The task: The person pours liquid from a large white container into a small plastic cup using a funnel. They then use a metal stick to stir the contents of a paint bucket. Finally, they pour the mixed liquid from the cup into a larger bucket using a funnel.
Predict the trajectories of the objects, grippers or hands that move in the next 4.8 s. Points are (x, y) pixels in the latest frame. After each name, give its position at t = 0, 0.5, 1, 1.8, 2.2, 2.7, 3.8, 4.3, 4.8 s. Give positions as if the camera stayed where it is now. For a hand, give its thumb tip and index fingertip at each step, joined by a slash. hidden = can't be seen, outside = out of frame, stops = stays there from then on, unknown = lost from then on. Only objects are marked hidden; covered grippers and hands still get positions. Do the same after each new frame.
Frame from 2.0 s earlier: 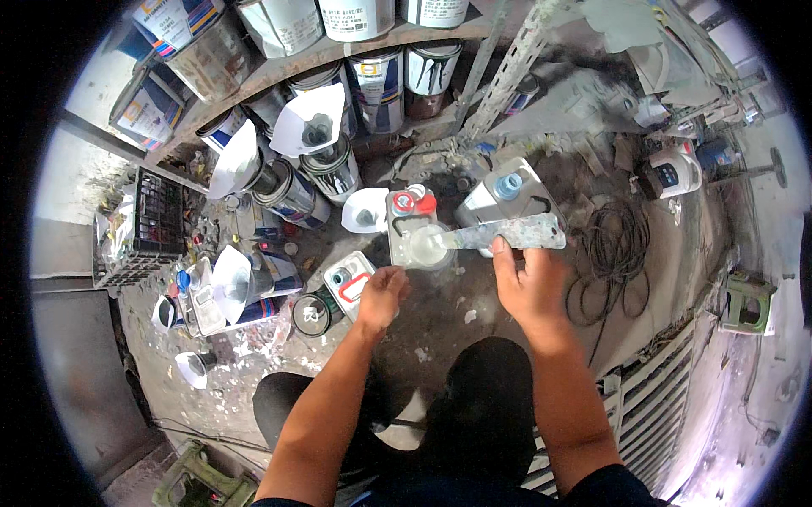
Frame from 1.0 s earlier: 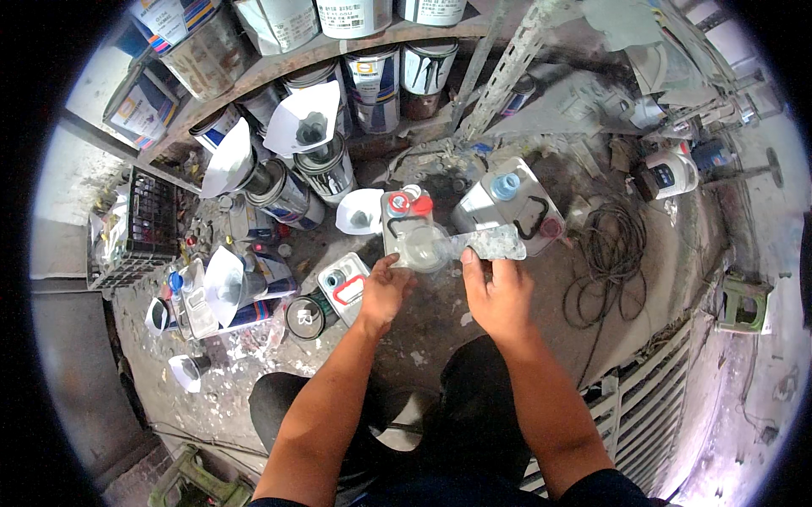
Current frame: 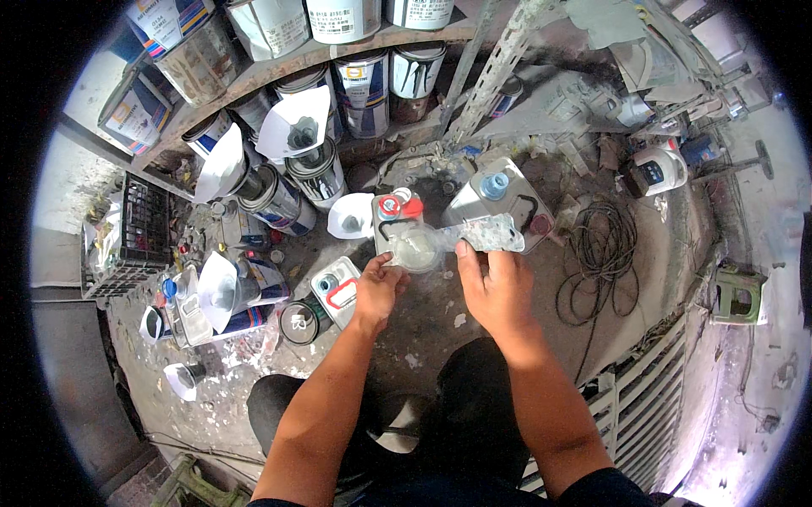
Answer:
right hand: (460, 249)/(472, 249) (458, 256)/(469, 248) (464, 245)/(473, 237) (459, 253)/(471, 242) (466, 247)/(474, 240) (459, 257)/(470, 246) (462, 247)/(471, 237) (460, 249)/(470, 239) (455, 242)/(467, 232)

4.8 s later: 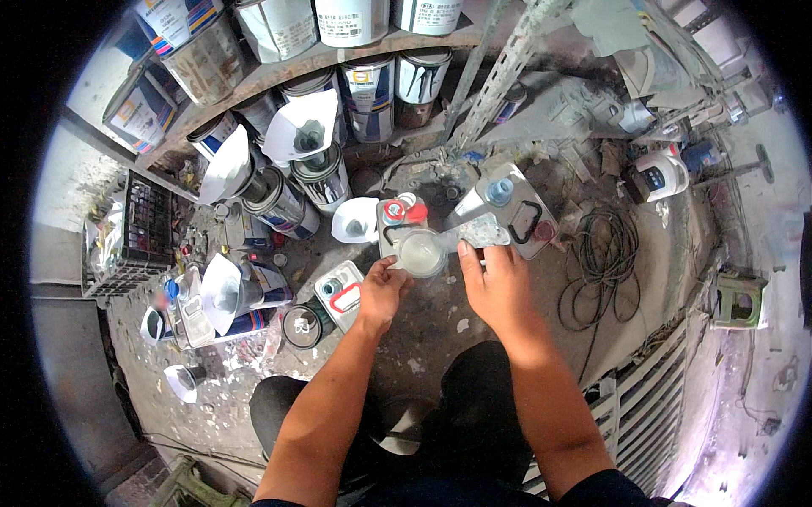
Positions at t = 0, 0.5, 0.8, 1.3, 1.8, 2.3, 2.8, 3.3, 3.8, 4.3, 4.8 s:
flat metal stirring stick: (468, 236) (479, 231) (466, 236) (474, 230) (479, 233) (466, 243) (468, 232) (479, 228) (483, 237) (471, 243) (524, 238)
right hand: (461, 247)/(474, 237) (470, 246)/(479, 235) (463, 248)/(474, 240) (472, 246)/(481, 234) (471, 248)/(480, 238) (461, 255)/(471, 245) (467, 247)/(476, 236) (474, 238)/(486, 237) (474, 247)/(484, 240) (469, 252)/(479, 244) (539, 241)/(541, 235)

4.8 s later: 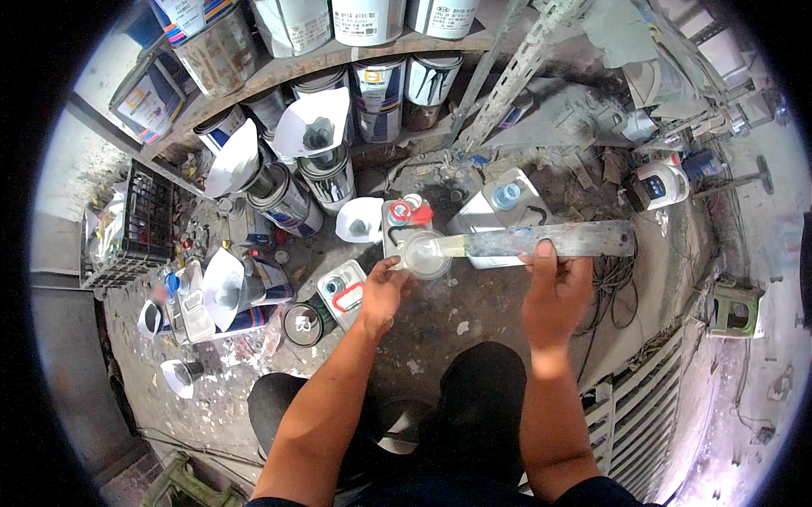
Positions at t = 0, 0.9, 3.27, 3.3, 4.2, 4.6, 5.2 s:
flat metal stirring stick: (535, 242) (534, 254) (363, 288) (363, 288) (363, 288) hidden hidden
left hand: (404, 271)/(400, 260) (318, 249)/(315, 255) (297, 414)/(293, 404) (301, 419)/(295, 409) (347, 426)/(333, 393) (455, 447)/(441, 437) outside
right hand: (546, 246)/(548, 240) (574, 256)/(576, 246) (403, 408)/(412, 417) (408, 418)/(421, 426) outside outside outside

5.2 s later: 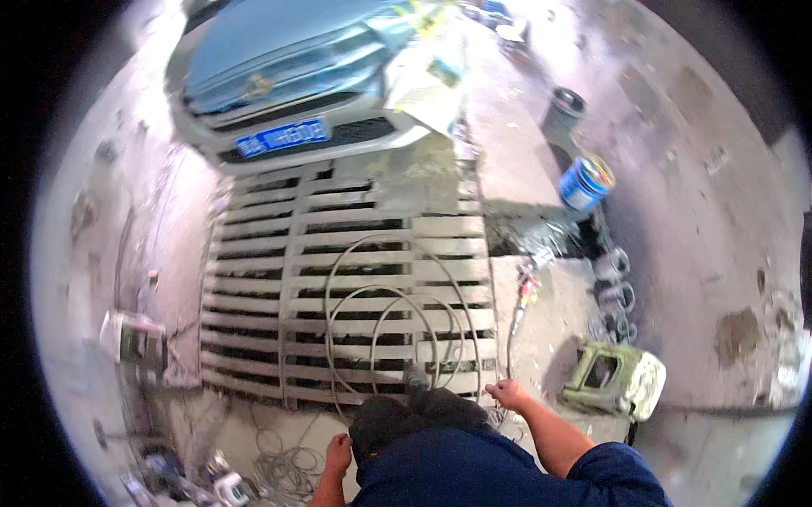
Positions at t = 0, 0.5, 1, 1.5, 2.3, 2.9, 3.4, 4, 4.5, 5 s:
paint spray gun with metal cup: (530, 274) (530, 274) (530, 274) (526, 271) (568, 223) (586, 236) (579, 256) (507, 210) (579, 294) (593, 365)
left hand: (349, 441)/(344, 435) (375, 355)/(370, 355) (491, 302)/(482, 300) (519, 293)/(509, 280) (557, 240)/(551, 242) (574, 255)/(570, 250) (565, 266)/(568, 259) (483, 234)/(485, 218) (563, 303)/(566, 296) (569, 377)/(576, 371)
right hand: (488, 390)/(496, 396) (514, 440)/(512, 440) (559, 373)/(559, 372) (571, 352)/(571, 348) (560, 354)/(560, 354) (573, 355)/(572, 353) (558, 388)/(556, 390) (489, 451)/(483, 450) (485, 454)/(489, 447) (379, 451)/(372, 449)

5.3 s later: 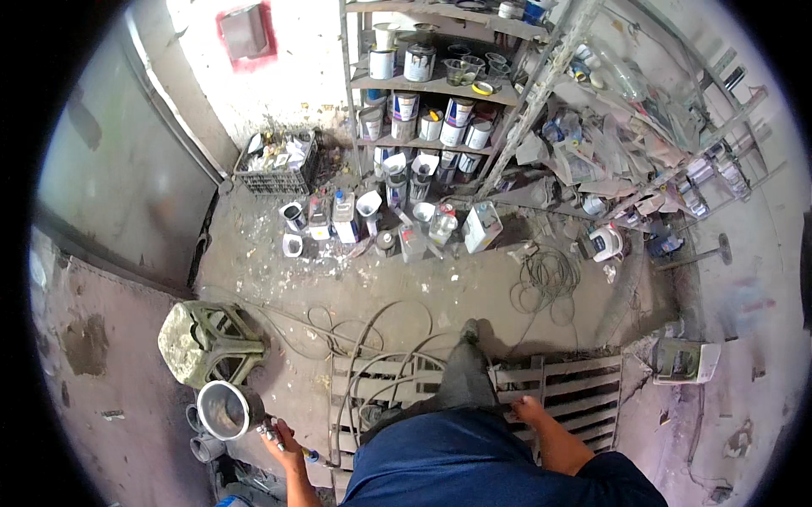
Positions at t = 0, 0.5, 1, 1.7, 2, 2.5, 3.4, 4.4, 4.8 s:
paint spray gun with metal cup: (254, 422) (330, 334) (371, 267) (433, 256) (446, 257) (452, 257) (471, 286) (486, 269) (504, 272)
white paper filter funnel: hidden (581, 51) (581, 51) (571, 53) (562, 49) (560, 51) (583, 44) (514, 169) (520, 210)
left hand: (279, 421)/(275, 423) (357, 345)/(360, 352) (396, 246)/(385, 248) (443, 219)/(430, 225) (451, 224)/(438, 231) (455, 232)/(444, 238) (473, 266)/(464, 272) (506, 250)/(498, 255) (514, 283)/(493, 280)
right hand: (511, 403)/(514, 407) (576, 297)/(575, 301) (614, 142)/(612, 146) (574, 44)/(570, 43) (566, 40)/(562, 42) (561, 42)/(560, 45) (595, 32)/(593, 36) (524, 146)/(524, 156) (504, 241)/(499, 253)

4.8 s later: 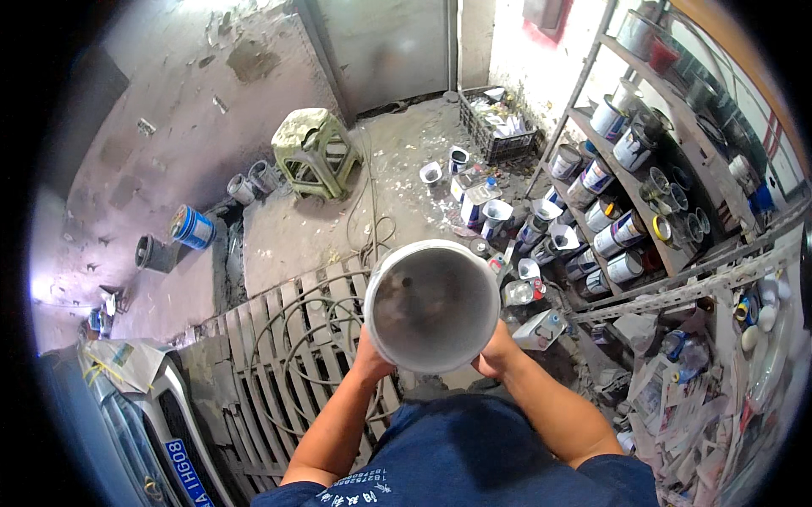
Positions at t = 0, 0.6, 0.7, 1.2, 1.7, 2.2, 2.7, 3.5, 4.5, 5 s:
paint spray gun with metal cup: (421, 319) (393, 328) (392, 320) (395, 315) (413, 323) (366, 296) (354, 285) (400, 381) (394, 303) (409, 304)
white paper filter funnel: (525, 320) (447, 361) (448, 356) (456, 348) (443, 364) (413, 340) (434, 312) (389, 297) hidden hidden
left hand: (412, 333)/(407, 310) (397, 354)/(386, 323) (404, 352)/(391, 321) (413, 343)/(407, 324) (409, 341)/(408, 329) (391, 329)/(388, 330) (391, 319)/(393, 314) (424, 341)/(425, 334) (413, 317)/(415, 325) (426, 316)/(427, 327)
right hand: (464, 310)/(451, 313) (444, 319)/(432, 325) (447, 316)/(437, 322) (458, 317)/(449, 322) (434, 333)/(430, 328) (482, 329)/(484, 329) (445, 325)/(445, 311) (411, 388)/(407, 351) (511, 314)/(509, 315) (520, 308)/(517, 309)

